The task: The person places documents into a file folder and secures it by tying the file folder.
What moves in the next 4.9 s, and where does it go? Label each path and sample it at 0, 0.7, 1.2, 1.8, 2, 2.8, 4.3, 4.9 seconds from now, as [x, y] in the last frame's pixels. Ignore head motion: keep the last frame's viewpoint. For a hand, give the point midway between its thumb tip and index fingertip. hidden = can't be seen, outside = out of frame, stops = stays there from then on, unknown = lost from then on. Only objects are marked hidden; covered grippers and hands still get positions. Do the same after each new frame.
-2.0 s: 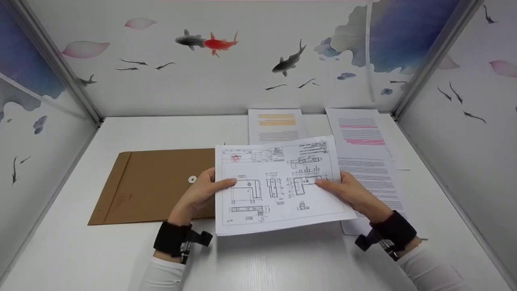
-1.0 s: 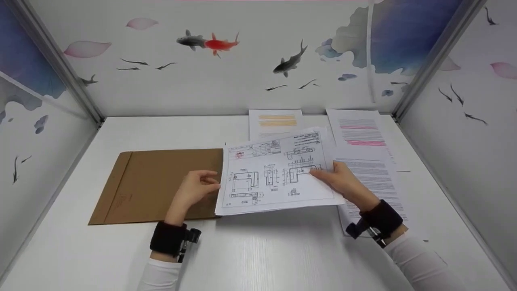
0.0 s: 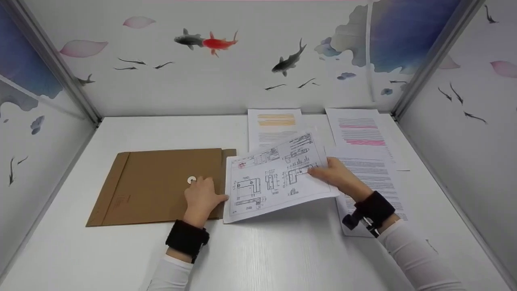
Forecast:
stack of technical drawing sheets: [277, 176] [273, 178] [273, 178] [270, 176] [270, 176] [268, 179] [252, 181] [246, 183]
right hand: [310, 171] [307, 172] [307, 174] [304, 175] [303, 175] [302, 176] [278, 178] [262, 180]

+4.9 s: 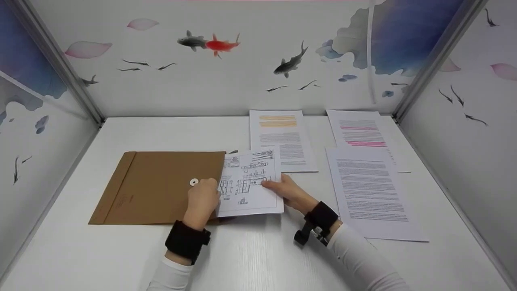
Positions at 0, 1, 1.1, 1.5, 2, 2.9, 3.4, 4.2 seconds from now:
stack of technical drawing sheets: [247, 184] [241, 185] [240, 185] [238, 185] stops
right hand: [264, 181] [248, 183] [247, 183] [242, 182] [242, 180] [252, 186] [251, 189] [245, 186]

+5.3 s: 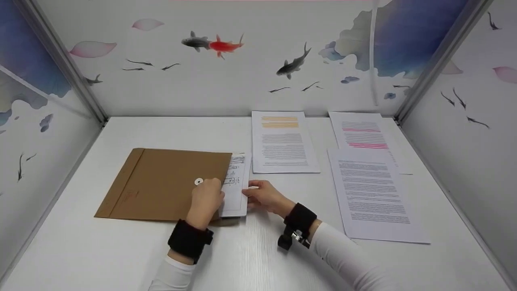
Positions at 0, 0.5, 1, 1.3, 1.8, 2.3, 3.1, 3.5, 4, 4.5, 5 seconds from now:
stack of technical drawing sheets: [235, 184] [233, 185] [231, 184] [228, 183] [226, 182] [223, 182] hidden hidden hidden hidden hidden
right hand: [245, 191] [239, 192] [234, 192] [229, 192] [226, 190] [224, 190] [219, 191] [219, 194] [225, 190] [235, 190] [245, 190]

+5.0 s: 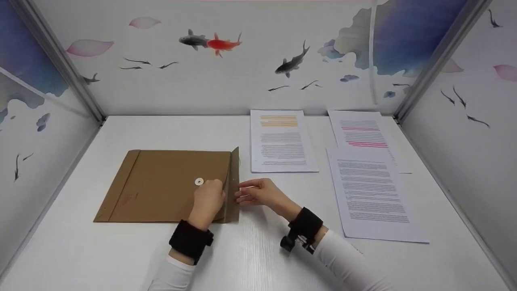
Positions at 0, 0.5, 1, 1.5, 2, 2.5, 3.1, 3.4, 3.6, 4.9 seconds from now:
orange-highlighted document stack: [281, 140] [281, 140] [281, 140] [281, 140] [281, 140] [283, 142] [285, 149] [285, 151] [285, 154] [286, 178]
left hand: [225, 194] [231, 193] [246, 179] [266, 187] [265, 184] [265, 187] [267, 195] [267, 200] [267, 205] [265, 231]
right hand: [244, 190] [270, 186] [304, 176] [316, 179] [314, 181] [314, 183] [320, 189] [322, 195] [323, 199] [325, 226]

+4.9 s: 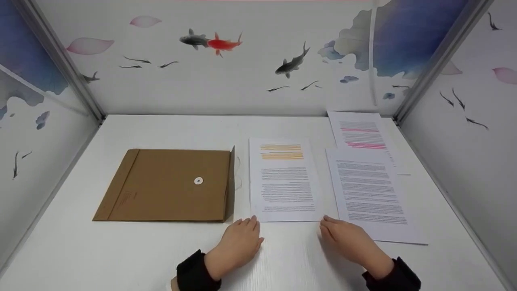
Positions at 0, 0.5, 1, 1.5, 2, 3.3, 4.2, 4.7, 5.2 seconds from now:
orange-highlighted document stack: [285, 178] [287, 186] [288, 194] [289, 194] [289, 194] [289, 194] [288, 194] [289, 192] [289, 189]
left hand: [264, 231] [262, 243] [265, 249] [266, 232] [267, 225] [271, 217] unknown
right hand: [324, 227] [330, 241] [332, 246] [326, 223] [325, 206] [326, 190] [326, 187] stops

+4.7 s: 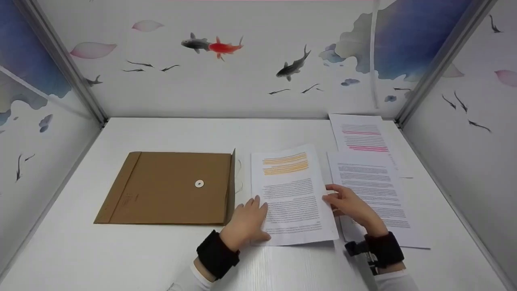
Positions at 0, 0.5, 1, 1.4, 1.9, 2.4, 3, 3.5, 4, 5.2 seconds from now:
orange-highlighted document stack: [290, 195] [290, 192] [294, 181] [298, 170] [300, 164] [297, 165] [293, 169] [291, 178] [288, 186] [288, 179]
left hand: [271, 221] [271, 219] [267, 213] [259, 210] [262, 194] [259, 179] [253, 174] [247, 175] [242, 176] [237, 166]
right hand: [323, 193] [323, 190] [332, 184] [336, 179] [336, 176] [329, 178] [326, 178] [337, 172] [344, 171] [351, 168]

